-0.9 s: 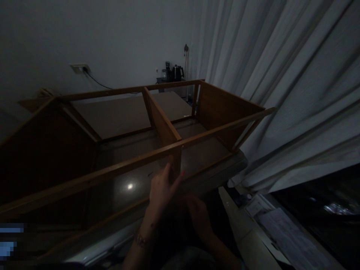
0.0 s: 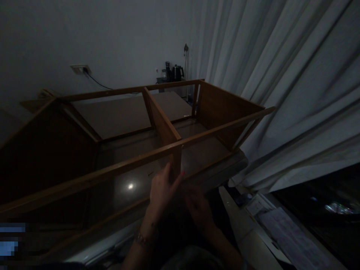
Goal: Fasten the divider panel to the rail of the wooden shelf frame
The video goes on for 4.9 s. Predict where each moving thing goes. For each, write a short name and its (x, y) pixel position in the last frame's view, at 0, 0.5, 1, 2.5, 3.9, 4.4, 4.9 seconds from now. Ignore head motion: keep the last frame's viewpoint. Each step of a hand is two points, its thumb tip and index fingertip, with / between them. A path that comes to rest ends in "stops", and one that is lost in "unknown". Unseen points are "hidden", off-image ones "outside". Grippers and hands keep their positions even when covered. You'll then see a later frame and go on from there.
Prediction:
right hand: (186, 197)/(186, 189) (188, 194)/(188, 190) (186, 202)/(181, 201) stops

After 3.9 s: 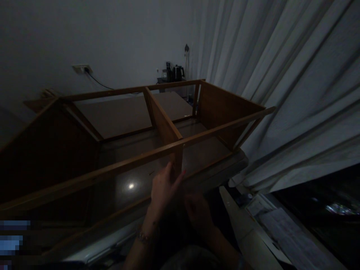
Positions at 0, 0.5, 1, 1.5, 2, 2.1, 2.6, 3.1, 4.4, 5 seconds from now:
right hand: (187, 200)/(184, 198) (186, 198)/(181, 197) (192, 193)/(182, 198) (184, 198)/(182, 192) (189, 201)/(185, 194) (189, 199)/(188, 192) (193, 193)/(187, 195) (191, 199)/(188, 195) (185, 201)/(183, 194) (188, 204)/(179, 199)

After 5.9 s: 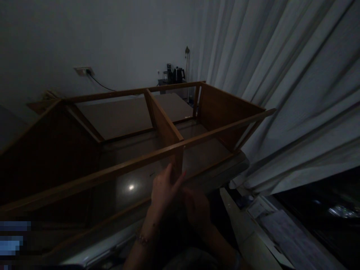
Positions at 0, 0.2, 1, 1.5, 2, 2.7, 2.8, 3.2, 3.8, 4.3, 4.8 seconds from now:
right hand: (187, 196)/(181, 190) (195, 192)/(188, 188) (189, 197)/(193, 203) (189, 201)/(185, 201) (189, 205)/(181, 201) (184, 204)/(184, 203) (183, 204)/(184, 204) (180, 206)/(179, 206) (189, 199)/(183, 193) (192, 197)/(189, 190) (188, 198)/(192, 201)

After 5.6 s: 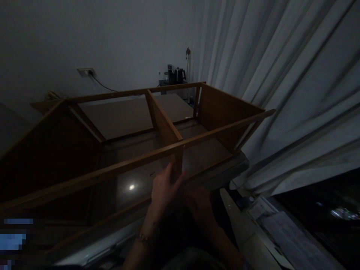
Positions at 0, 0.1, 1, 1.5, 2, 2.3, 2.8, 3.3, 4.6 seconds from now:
right hand: (188, 198)/(185, 195) (187, 199)/(185, 197) (196, 194)/(192, 186) (190, 198)/(187, 194) (189, 196)/(188, 194) (188, 195)/(187, 188) (186, 201)/(184, 198) (184, 201)/(180, 196) (187, 200)/(180, 197)

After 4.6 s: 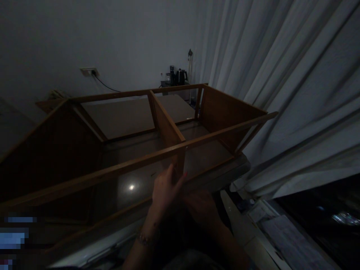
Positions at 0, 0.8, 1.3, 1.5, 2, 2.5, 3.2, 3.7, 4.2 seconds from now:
right hand: (187, 202)/(181, 198) (188, 198)/(185, 193) (187, 203)/(184, 201) (190, 199)/(187, 192) (192, 198)/(187, 192) (190, 197)/(189, 200) (186, 202)/(184, 196) (190, 198)/(184, 195) (193, 195)/(192, 189)

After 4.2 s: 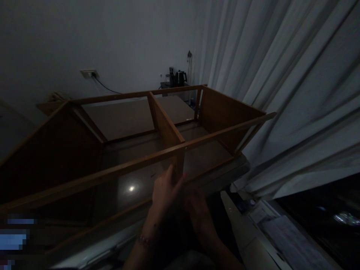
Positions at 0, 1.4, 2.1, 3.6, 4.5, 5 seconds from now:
right hand: (193, 195)/(191, 190) (194, 194)/(192, 194) (192, 195)/(192, 196) (188, 196)/(184, 209) (187, 198)/(186, 200) (186, 198)/(191, 203)

